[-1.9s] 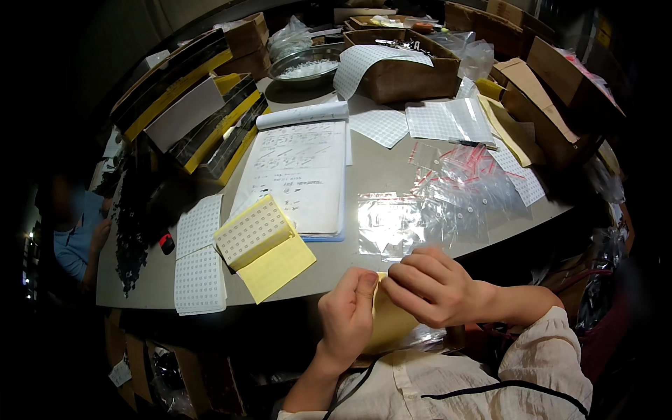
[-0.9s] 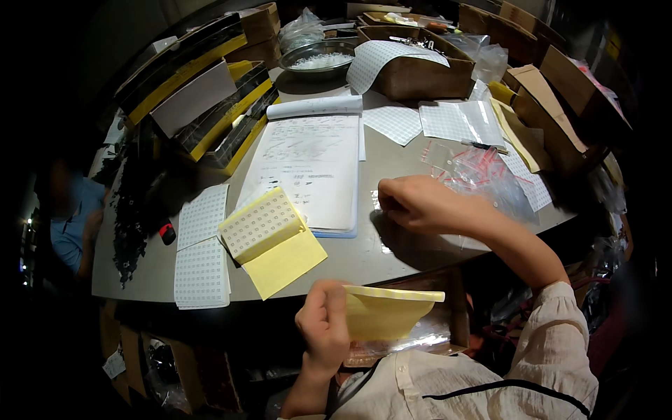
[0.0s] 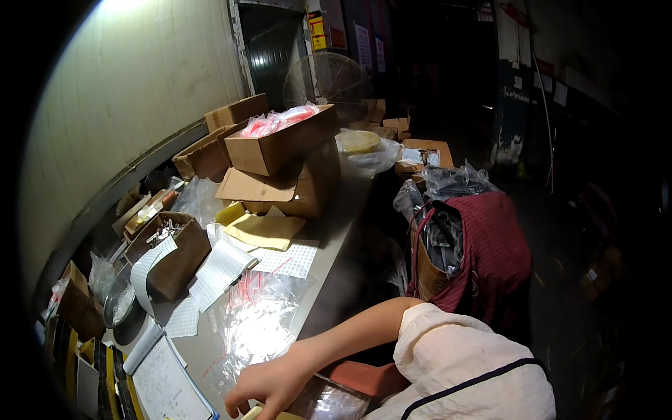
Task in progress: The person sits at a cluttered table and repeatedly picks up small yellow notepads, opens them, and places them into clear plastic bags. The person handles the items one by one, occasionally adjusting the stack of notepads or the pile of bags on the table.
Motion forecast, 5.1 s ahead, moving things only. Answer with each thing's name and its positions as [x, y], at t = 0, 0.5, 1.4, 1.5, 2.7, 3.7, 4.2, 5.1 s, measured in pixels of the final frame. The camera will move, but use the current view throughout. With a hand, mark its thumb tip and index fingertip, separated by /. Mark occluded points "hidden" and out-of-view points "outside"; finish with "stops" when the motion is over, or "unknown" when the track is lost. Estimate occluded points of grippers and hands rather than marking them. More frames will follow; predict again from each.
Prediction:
yellow sticker backing sheet: [265, 416] [267, 414] [268, 417] [268, 417] [220, 381] [139, 357] [150, 358] [150, 358]
left hand: outside outside outside outside outside/[238, 409] outside outside outside
right hand: outside/[242, 419] [254, 417]/[249, 414] [252, 409]/[242, 416] [252, 408]/[241, 416] [281, 385]/[242, 380] [161, 325]/[145, 325] [203, 395]/[171, 375] [286, 394]/[273, 388]

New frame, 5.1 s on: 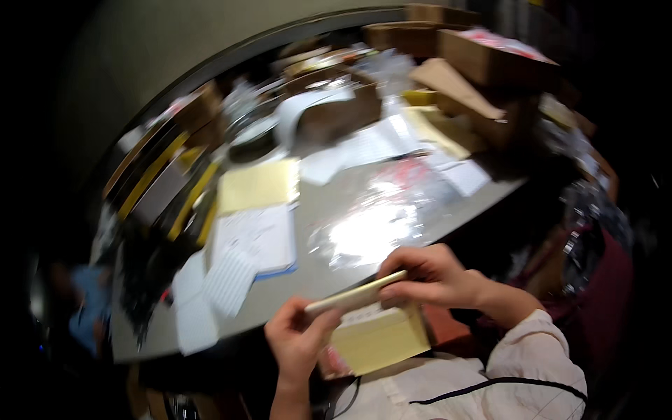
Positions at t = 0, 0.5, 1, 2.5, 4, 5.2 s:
folded yellow numbered sticker sheet: [373, 325] [405, 327] [407, 317] [351, 293] [432, 265] [360, 335]
small cardboard box of red-striped bags: [496, 59] [496, 59] [496, 59] [543, 69] [564, 99] [564, 99]
left hand: [334, 311]/[322, 308] [352, 304]/[346, 302] [351, 304]/[346, 298] [296, 301]/[289, 296] [390, 255]/[382, 257] [347, 318]/[346, 315]
right hand: [389, 295]/[382, 282] [412, 299]/[404, 287] [413, 293]/[406, 286] [544, 88]/[548, 71] [466, 240]/[452, 204] [386, 312]/[363, 299]

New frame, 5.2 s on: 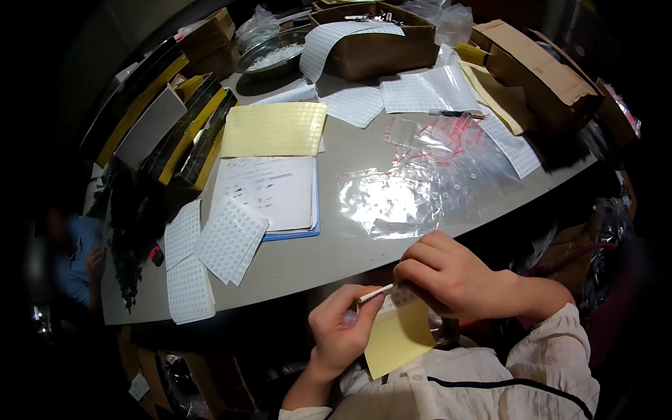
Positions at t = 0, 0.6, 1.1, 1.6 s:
folded yellow numbered sticker sheet: [397, 325] [369, 322] [375, 325] [363, 330]
clear plastic zip bag: [373, 202] [373, 202] [356, 214] [355, 230]
left hand: [377, 296]/[375, 293] [337, 299]/[339, 297] [347, 307]/[345, 301] [325, 314]/[324, 308]
right hand: [422, 294]/[402, 278] [381, 212]/[382, 204] [337, 242]/[342, 239] [362, 231]/[369, 208]

